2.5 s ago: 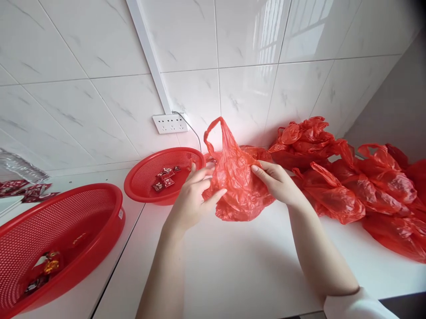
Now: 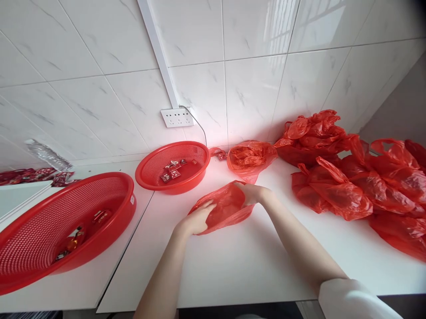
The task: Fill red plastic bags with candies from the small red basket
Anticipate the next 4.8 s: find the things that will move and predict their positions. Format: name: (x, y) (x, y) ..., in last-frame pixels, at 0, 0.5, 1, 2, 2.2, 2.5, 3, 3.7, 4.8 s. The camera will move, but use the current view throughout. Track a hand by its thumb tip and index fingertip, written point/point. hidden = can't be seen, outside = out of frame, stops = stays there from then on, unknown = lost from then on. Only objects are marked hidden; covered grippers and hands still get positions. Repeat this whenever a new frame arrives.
red plastic bag: (223, 206) (218, 209) (217, 213) (214, 210) (212, 214) stops
red perforated plastic basket: (172, 167) (172, 167) (172, 167) (171, 164) (165, 154) (175, 149) (203, 151) (175, 150) (168, 150)
square red candy packet: hidden hidden hidden (174, 180) (174, 180) (174, 180) (212, 184) (217, 200) (217, 200)
left hand: (203, 223)/(217, 204) (215, 218)/(217, 194) (205, 198)/(210, 201) (183, 192)/(187, 188) (180, 188)/(189, 185) (192, 194)/(196, 187) (208, 200)/(208, 195) (196, 196)/(198, 193) (186, 194)/(189, 192)
right hand: (244, 207)/(232, 186) (223, 219)/(211, 193) (233, 220)/(227, 193) (230, 204)/(225, 201) (221, 187)/(215, 181) (211, 178)/(206, 173) (213, 189)/(206, 178) (217, 185)/(212, 184) (216, 177)/(217, 178)

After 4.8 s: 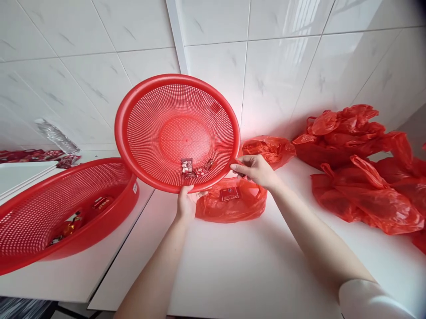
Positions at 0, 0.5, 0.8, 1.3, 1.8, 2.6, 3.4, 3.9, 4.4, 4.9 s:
red perforated plastic basket: (178, 134) (189, 133) (222, 138) (194, 136) (189, 131) (213, 137) (209, 135) (197, 139) (190, 136) (222, 130)
red candy packet with white dots: (199, 172) (199, 172) (221, 179) (224, 180) (231, 196) (233, 203) (233, 203) (233, 203) hidden hidden
dark red and white candy packet: (208, 166) (208, 166) (208, 166) (208, 166) (208, 166) (224, 178) (221, 205) stops
small red wrapped candy: hidden hidden hidden hidden (221, 166) hidden (225, 171) (226, 185) (232, 178) hidden
dark red and white candy packet: (187, 166) (187, 166) (187, 166) (187, 166) (187, 166) (187, 166) (187, 166) (187, 166) (187, 166) (217, 178)
left hand: (194, 185)/(197, 183) (203, 188)/(207, 187) (215, 194)/(219, 190) (204, 188)/(210, 186) (201, 187)/(205, 186) (214, 192)/(218, 187) (212, 191)/(215, 187) (206, 188)/(212, 188) (202, 186)/(207, 186) (215, 193)/(217, 188)
right hand: (231, 168)/(231, 169) (230, 175)/(226, 175) (219, 193)/(216, 175) (227, 181)/(224, 177) (237, 194)/(232, 196) (225, 178)/(217, 174) (223, 181)/(222, 173) (229, 188)/(214, 188) (230, 187)/(224, 181) (218, 188)/(213, 173)

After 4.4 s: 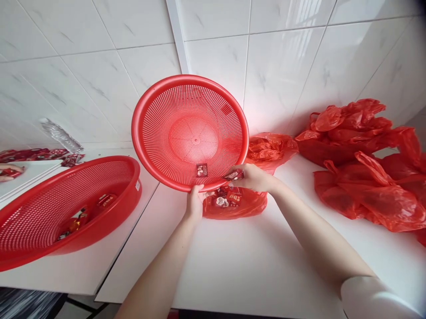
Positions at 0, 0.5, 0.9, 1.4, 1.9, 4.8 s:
red perforated plastic basket: (190, 134) (223, 127) (193, 130) (182, 129) (203, 97) (57, 214)
dark red and white candy packet: (202, 170) (218, 175) (227, 182) (237, 186) (246, 189) (246, 189)
left hand: (204, 184)/(209, 184) (216, 191)/(218, 185) (201, 184)/(204, 185) (191, 181)/(192, 182) (175, 177)/(170, 170) (178, 182)/(180, 184)
right hand: (231, 185)/(225, 179) (219, 185)/(214, 170) (228, 186)/(220, 187) (233, 176)/(223, 161) (248, 157)/(254, 148) (191, 200)/(182, 194)

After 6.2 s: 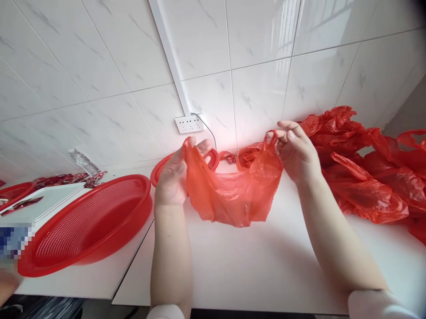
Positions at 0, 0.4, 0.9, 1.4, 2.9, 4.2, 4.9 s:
red plastic bag: (233, 191) (240, 218) (239, 200) (235, 198) (233, 187) (381, 142) (374, 164)
left hand: (190, 162)/(196, 142) (245, 177)/(247, 187) (230, 161)/(244, 163) (226, 161)/(230, 176) (186, 160)/(193, 176) (205, 180)/(200, 177) (208, 185)/(207, 185)
right hand: (285, 132)/(277, 131) (245, 167)/(240, 167) (251, 155)/(258, 152) (257, 189)/(254, 190) (277, 132)/(276, 149) (392, 147)/(391, 137) (260, 162)/(256, 162)

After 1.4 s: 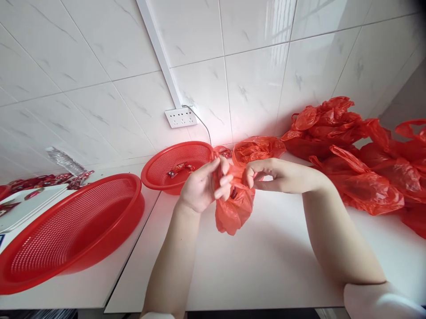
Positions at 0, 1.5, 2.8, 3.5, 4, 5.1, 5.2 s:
red plastic bag: (234, 199) (231, 186) (382, 135) (377, 157) stops
red plastic bag: hidden hidden (260, 149) (253, 151) (260, 145) (211, 151) (212, 151)
left hand: (223, 158)/(228, 174) (178, 158)/(187, 174) (200, 178)/(195, 175) (204, 184)/(202, 184) (210, 182)/(209, 181) (186, 151)/(195, 147) (187, 150)/(196, 147)
right hand: (257, 188)/(254, 189) (278, 125)/(276, 144) (394, 139)/(393, 129) (257, 157)/(253, 157) (256, 148)/(260, 157) (235, 172)/(231, 171) (228, 179)/(223, 173)

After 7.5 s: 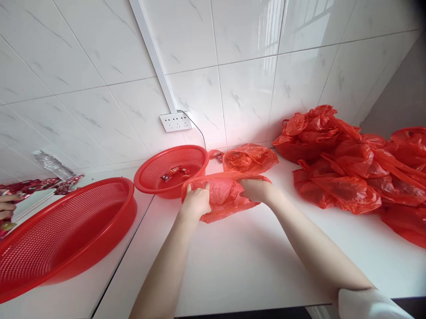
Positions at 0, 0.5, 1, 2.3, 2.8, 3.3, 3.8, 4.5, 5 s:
red perforated basket with white label: (171, 170) (171, 170) (171, 170) (170, 172) (177, 158) (195, 148) (179, 151) (188, 151) (184, 153)
red plastic bag: (223, 195) (214, 212) (219, 217) (211, 211) (212, 218) stops
small red wrapped candy: hidden hidden hidden (184, 176) (184, 176) (217, 183) (217, 197) hidden hidden
small red and white candy: hidden hidden hidden (203, 182) (203, 182) (203, 182) (203, 182) (205, 187) (203, 204)
left hand: (202, 207)/(210, 181) (201, 226)/(208, 208) (212, 225)/(213, 204) (179, 187)/(183, 185) (185, 196)/(185, 195) (200, 200)/(204, 193) (193, 197)/(196, 193) stops
right hand: (233, 184)/(238, 189) (240, 207)/(241, 206) (222, 220)/(209, 207) (234, 223)/(224, 192) (222, 182)/(219, 182) (211, 204)/(207, 190) (214, 201)/(207, 202) (221, 196)/(215, 193) (215, 198)/(214, 199)

